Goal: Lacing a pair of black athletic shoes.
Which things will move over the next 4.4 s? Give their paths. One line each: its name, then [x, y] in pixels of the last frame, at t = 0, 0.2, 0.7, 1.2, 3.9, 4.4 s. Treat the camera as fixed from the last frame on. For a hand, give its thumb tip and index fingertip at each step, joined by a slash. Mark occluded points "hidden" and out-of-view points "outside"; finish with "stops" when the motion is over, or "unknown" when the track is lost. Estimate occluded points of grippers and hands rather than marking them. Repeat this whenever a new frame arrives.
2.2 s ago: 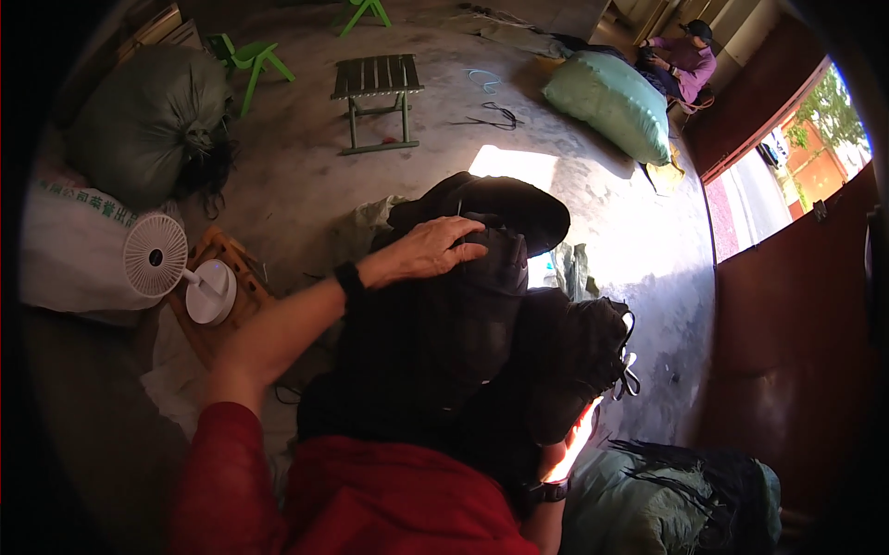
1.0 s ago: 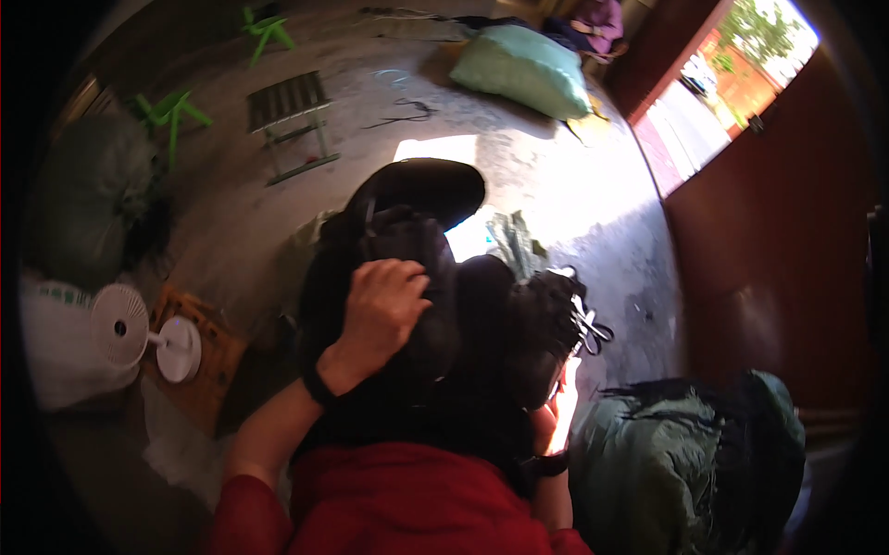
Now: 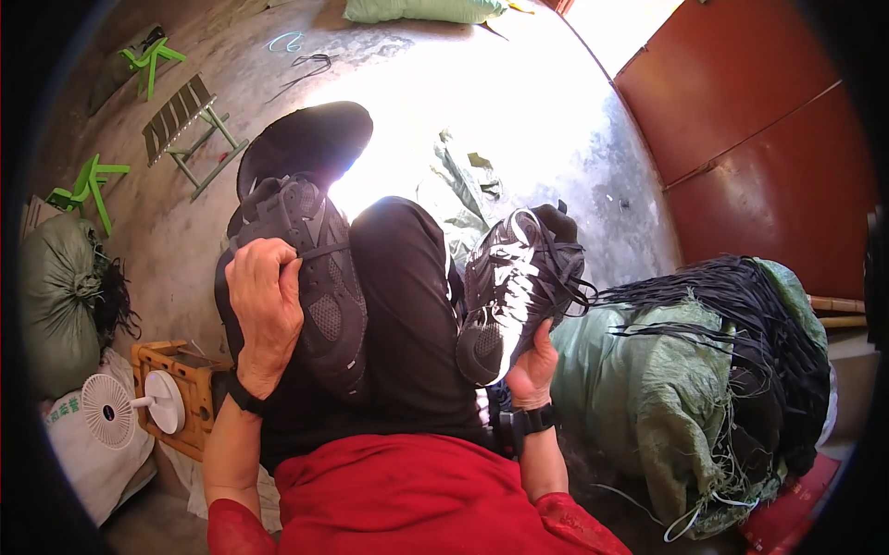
black athletic shoe upper: [314, 277] [313, 274] [280, 277] stops
laced black athletic shoe upper: [517, 291] [518, 288] [535, 302] [461, 317] stops
black shoelace: [320, 251] [321, 249] [291, 267] stops
left hand: [296, 259]/[290, 254] [294, 258]/[292, 251] [455, 337]/[474, 318] [400, 307]/[425, 290] [393, 288]/[428, 282] unknown
right hand: [550, 319]/[525, 293] [553, 317]/[525, 290] [563, 341]/[532, 311] [529, 337]/[498, 313] [521, 331]/[485, 310] [521, 332]/[485, 310]

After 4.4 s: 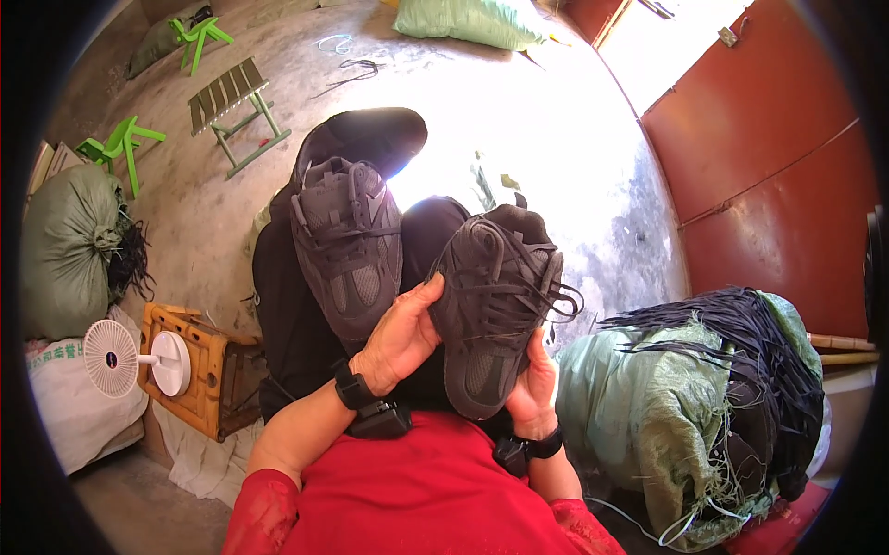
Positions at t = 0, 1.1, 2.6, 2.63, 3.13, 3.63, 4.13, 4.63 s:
laced black athletic shoe upper: [495, 308] [494, 308] [435, 278] [444, 273] [481, 244] [457, 248] [453, 243] [453, 241]
laced black athletic shoe upper: hidden hidden [523, 327] [527, 334] [543, 330] [514, 349] stops
right hand: [541, 329]/[511, 307] [541, 328]/[509, 306] [545, 329]/[527, 318] [548, 329]/[530, 318] [565, 354]/[553, 336] [550, 368]/[532, 347] [542, 371]/[525, 346] [541, 371]/[526, 345]

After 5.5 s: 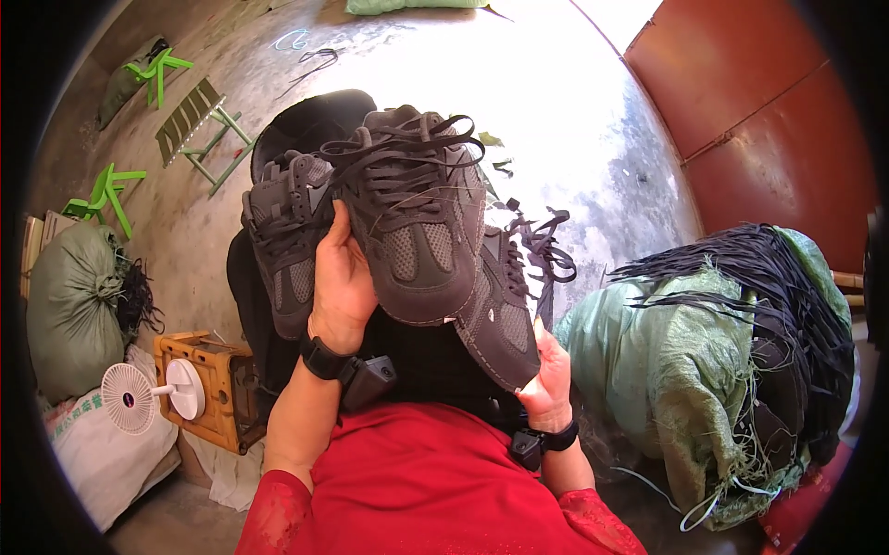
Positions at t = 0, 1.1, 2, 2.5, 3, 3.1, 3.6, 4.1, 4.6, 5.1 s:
black athletic shoe upper: [285, 236] [285, 236] [292, 251] [307, 218] [298, 199] [301, 193] [292, 164] [296, 160] [311, 242] [332, 248]
laced black athletic shoe upper: [414, 215] [498, 284] [540, 232] [527, 191] [500, 204] [503, 215] [493, 157] outside hidden hidden
left hand: [336, 203]/[371, 186] [428, 246]/[461, 239] [301, 206]/[295, 186] [307, 206]/[296, 180] [290, 217]/[283, 187] [290, 217]/[283, 186] [281, 213]/[277, 191] [286, 209]/[279, 179] [306, 213]/[294, 187] [314, 226]/[302, 195]
right hand: [541, 325]/[515, 308] [550, 335]/[529, 301] [578, 255]/[563, 243] [564, 221]/[554, 215] [539, 244]/[537, 248] [540, 254]/[539, 257] [547, 171]/[539, 170] [430, 103]/[421, 105] [459, 234]/[450, 221] [355, 193]/[366, 161]

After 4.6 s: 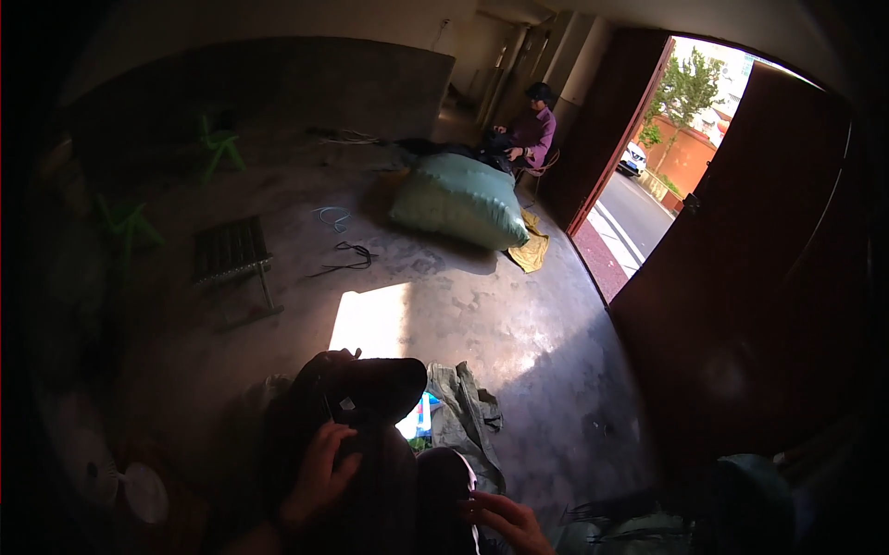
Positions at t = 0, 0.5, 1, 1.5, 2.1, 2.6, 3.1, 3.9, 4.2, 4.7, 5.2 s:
black athletic shoe upper: [369, 493] [383, 491] [383, 475] [381, 498] [389, 495] [393, 494] [389, 492] [390, 493] [383, 495] [375, 497] [368, 502]
black shoelace: hidden hidden hidden [354, 472] [397, 508] [405, 505] [414, 503] [422, 492] [448, 474] [473, 443] [527, 462]
left hand: [358, 461]/[351, 435] [364, 474]/[360, 447] [336, 434]/[350, 423] [340, 449]/[355, 453] [365, 505]/[360, 497] [377, 511]/[367, 503] [377, 511]/[368, 505] [370, 503]/[361, 498] [363, 500]/[361, 491] [348, 494]/[346, 487] [347, 473]/[349, 469]
right hand: [486, 510]/[473, 495] [401, 457]/[411, 430] [410, 439]/[406, 417] [425, 462]/[419, 456] [427, 512]/[440, 496] [430, 498]/[444, 498] [451, 502]/[447, 502] [546, 462]/[513, 458] [607, 346]/[604, 323] [656, 270]/[651, 272] [667, 401]/[653, 403]

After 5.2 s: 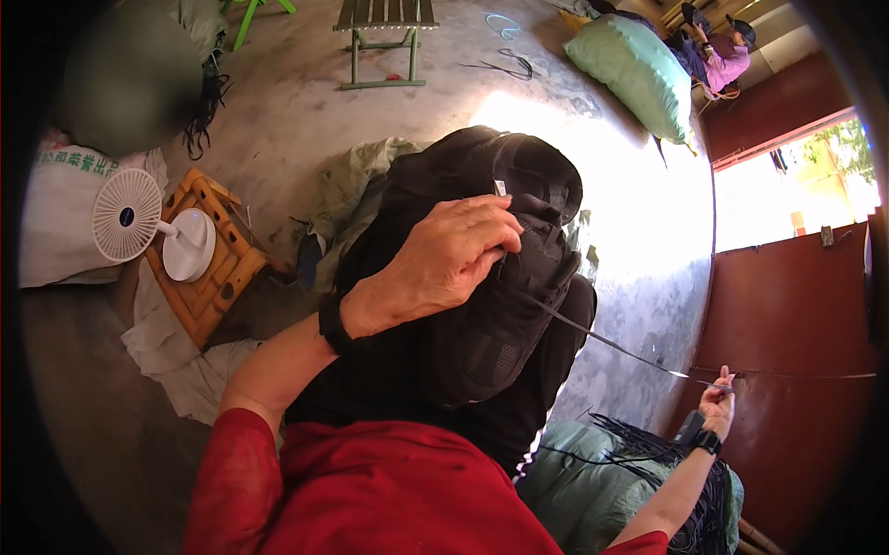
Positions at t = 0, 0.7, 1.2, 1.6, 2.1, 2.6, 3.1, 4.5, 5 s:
black athletic shoe upper: [506, 298] [514, 307] [515, 303] [515, 302] [516, 311] [504, 307] [499, 326] [499, 298] [492, 290]
black shoelace: [604, 341] [559, 323] [559, 336] [565, 343] [555, 334] [551, 308] [552, 302] [527, 297] [337, 179]
left hand: [498, 251]/[512, 246] [516, 290]/[526, 268] [532, 254]/[536, 246] [531, 256]/[536, 248] [543, 272]/[548, 271] [533, 278]/[537, 276] [531, 288]/[542, 280] [547, 228]/[555, 222] [147, 41]/[149, 39]
right hand: [736, 374]/[725, 366] [567, 390]/[558, 359] [645, 390]/[649, 377] [679, 424]/[681, 418] [612, 352]/[612, 343] [568, 315]/[568, 306] [553, 305]/[559, 301] [563, 277]/[560, 259] [561, 266]/[546, 261]

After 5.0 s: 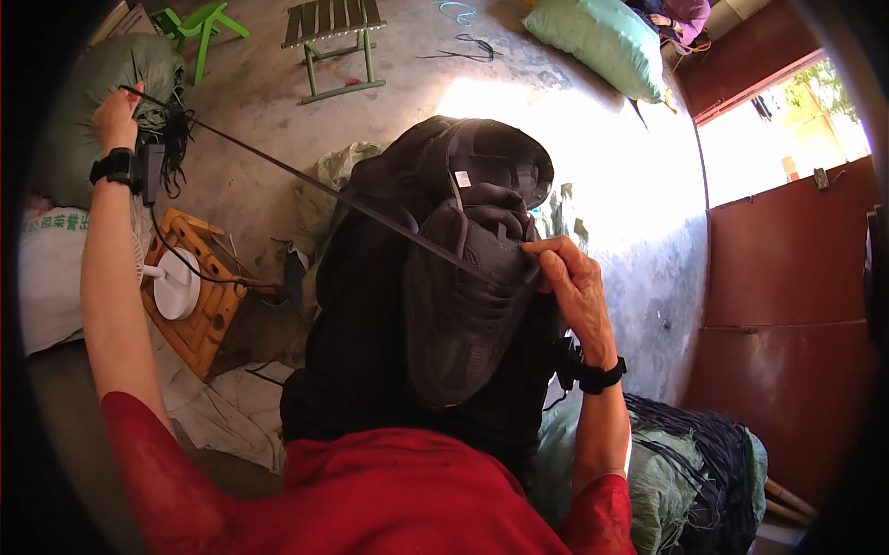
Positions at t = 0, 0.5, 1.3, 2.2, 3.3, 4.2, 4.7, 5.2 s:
black athletic shoe upper: [472, 284] [481, 289] [471, 292] [467, 288] [501, 296] [480, 292] stops
black shoelace: [333, 191] [502, 292] [485, 260] [496, 209] [656, 306] [502, 292] stops
left hand: [132, 88]/[134, 85] [368, 126]/[371, 100] [479, 246]/[484, 228] [459, 178]/[483, 161] [490, 246]/[508, 231] [525, 247]/[530, 216] [518, 236]/[534, 223] [523, 240]/[537, 221]
right hand: [541, 253]/[527, 249] [541, 308]/[535, 291] [547, 308]/[503, 266] [509, 238]/[498, 219] [793, 360]/[794, 349] [519, 305]/[525, 291] [531, 293]/[540, 296] [529, 284]/[536, 285]

